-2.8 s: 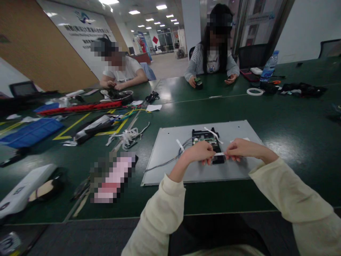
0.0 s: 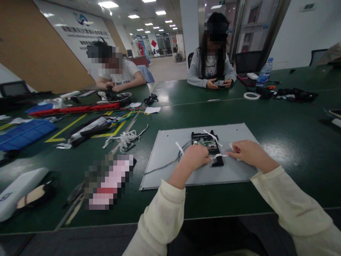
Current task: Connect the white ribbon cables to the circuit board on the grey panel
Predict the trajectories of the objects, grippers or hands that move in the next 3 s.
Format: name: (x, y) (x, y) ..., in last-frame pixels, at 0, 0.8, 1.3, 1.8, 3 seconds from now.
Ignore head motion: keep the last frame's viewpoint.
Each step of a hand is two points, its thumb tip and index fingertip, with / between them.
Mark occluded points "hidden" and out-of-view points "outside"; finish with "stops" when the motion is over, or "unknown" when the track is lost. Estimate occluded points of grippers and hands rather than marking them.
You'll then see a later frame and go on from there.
grey metal panel: (204, 155) (204, 155) (204, 156) (218, 147) (275, 134)
circuit board in black frame with wires: (206, 145) (206, 145) (206, 145) (212, 137) (269, 123)
white ribbon cable strip: (220, 155) (220, 156) (218, 152) (217, 149) hidden
left hand: (208, 157)/(203, 158) (198, 145)/(195, 149) (197, 143)/(194, 147) (197, 140)/(194, 144) (202, 143)/(197, 151)
right hand: (228, 153)/(238, 154) (226, 177)/(214, 149) (224, 189)/(211, 160) (221, 170)/(218, 146) (252, 133)/(266, 127)

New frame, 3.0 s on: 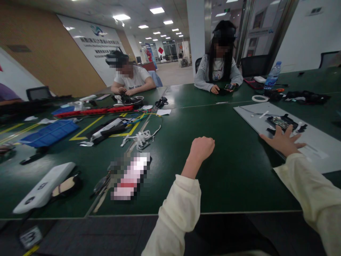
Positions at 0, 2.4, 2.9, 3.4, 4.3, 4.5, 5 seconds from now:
circuit board in black frame with wires: (280, 123) hidden hidden (283, 119) (253, 115) (235, 125) (225, 133)
white ribbon cable strip: hidden hidden hidden hidden (255, 130) (241, 140) (235, 149)
left hand: (215, 141)/(210, 148) (216, 146)/(211, 151) (216, 146)/(212, 152) (216, 146)/(212, 151) (214, 139)/(211, 144) (203, 129)/(203, 130) (205, 131)/(206, 133)

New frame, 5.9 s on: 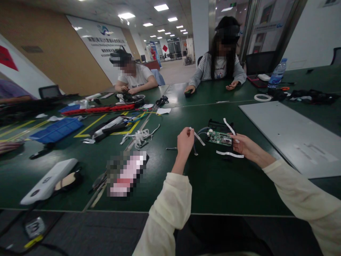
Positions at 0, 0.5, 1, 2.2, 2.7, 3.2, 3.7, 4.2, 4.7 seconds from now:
circuit board in black frame with wires: (220, 138) (220, 141) (226, 129) (221, 130) (223, 132) (220, 132) (220, 132) (221, 134) (219, 135)
white ribbon cable strip: (230, 154) (228, 155) (227, 143) (227, 147) (230, 144) (228, 149) stops
left hand: (193, 130)/(194, 131) (220, 146)/(220, 137) (218, 135)/(218, 149) (225, 142)/(224, 144) (226, 141)/(223, 131) (228, 149)/(230, 139) (226, 150)/(230, 146) (225, 145)/(223, 147) (227, 147)/(228, 148)
right hand: (231, 137)/(228, 134) (227, 139)/(226, 137) (236, 130)/(236, 128) (232, 133)/(232, 129) (231, 134)/(232, 130) (230, 135)/(230, 131) stops

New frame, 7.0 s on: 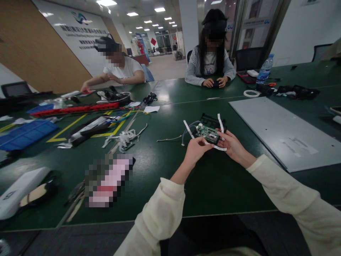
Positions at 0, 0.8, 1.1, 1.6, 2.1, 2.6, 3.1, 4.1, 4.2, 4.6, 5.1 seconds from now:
circuit board in black frame with wires: (208, 133) (207, 133) (207, 133) (206, 132) (207, 131) (207, 131) (209, 130) (204, 148) (203, 149) (205, 144) (207, 141)
white ribbon cable strip: (215, 146) (215, 147) (215, 147) (215, 147) (214, 146) (214, 147) (215, 144) (215, 158) (214, 158) (217, 153) (219, 150)
left hand: (214, 146)/(208, 147) (217, 145)/(217, 146) (218, 147)/(218, 147) (219, 147)/(218, 148) (219, 147)/(217, 147) (218, 147)/(218, 148) (217, 140)/(219, 151) (194, 132)/(192, 124) (188, 128)/(187, 122) (209, 151)/(205, 131) (172, 125)/(176, 131)
right hand: (218, 133)/(217, 130) (218, 133)/(217, 130) (218, 133)/(217, 130) (217, 133)/(216, 129) (218, 133)/(217, 129) (218, 133)/(218, 128) (220, 131)/(220, 128) (212, 144)/(213, 135) (212, 146)/(212, 135) (215, 142)/(215, 130) (217, 139)/(217, 128)

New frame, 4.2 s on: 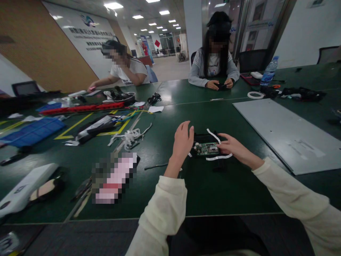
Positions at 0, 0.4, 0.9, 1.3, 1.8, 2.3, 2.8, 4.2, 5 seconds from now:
circuit board in black frame with wires: (208, 148) (211, 144) (212, 140) (212, 140) (214, 136) (214, 135) (215, 135) (214, 136) (210, 146)
white ribbon cable strip: (219, 158) (222, 153) (225, 150) (224, 150) (226, 147) (227, 145) (229, 145) (227, 145) (220, 154)
left hand: (194, 127)/(193, 122) (215, 150)/(211, 130) (178, 123)/(181, 130) (187, 137)/(188, 138) (189, 131)/(189, 128) (192, 135)/(187, 127) (192, 135)/(185, 128) (192, 136)/(185, 126) (208, 148)/(212, 130)
right hand: (218, 145)/(218, 134) (220, 142)/(221, 130) (223, 139)/(223, 128) (223, 139)/(223, 129) (225, 137)/(225, 128) (226, 136)/(225, 127) (226, 136)/(226, 127) (226, 136)/(226, 127) (219, 144)/(220, 134)

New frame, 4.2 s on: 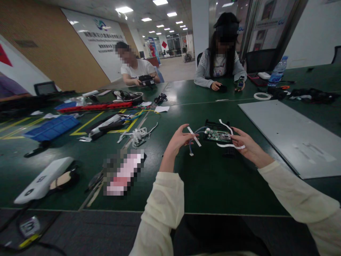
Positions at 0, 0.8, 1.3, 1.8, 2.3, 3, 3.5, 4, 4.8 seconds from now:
grey metal panel: (291, 132) (291, 132) (291, 132) (291, 132) (290, 130) (247, 144) (228, 145) (218, 151) (216, 151)
circuit board in black frame with wires: (218, 136) (213, 145) (212, 150) (211, 150) (213, 146) (216, 140) (216, 139) (217, 142) (219, 144)
white ribbon cable strip: (231, 145) (224, 154) (224, 157) (224, 158) (226, 155) (229, 149) (227, 147) (228, 151) (229, 151)
left hand: (196, 135)/(189, 125) (212, 148)/(216, 130) (214, 162)/(214, 135) (213, 162)/(214, 137) unknown
right hand: (230, 136)/(230, 128) (222, 144)/(224, 134) (221, 147)/(221, 137) (239, 131)/(242, 119) (264, 128)/(273, 127) (235, 148)/(236, 136) (230, 166)/(223, 154) (243, 144)/(236, 139) (244, 147)/(236, 139)

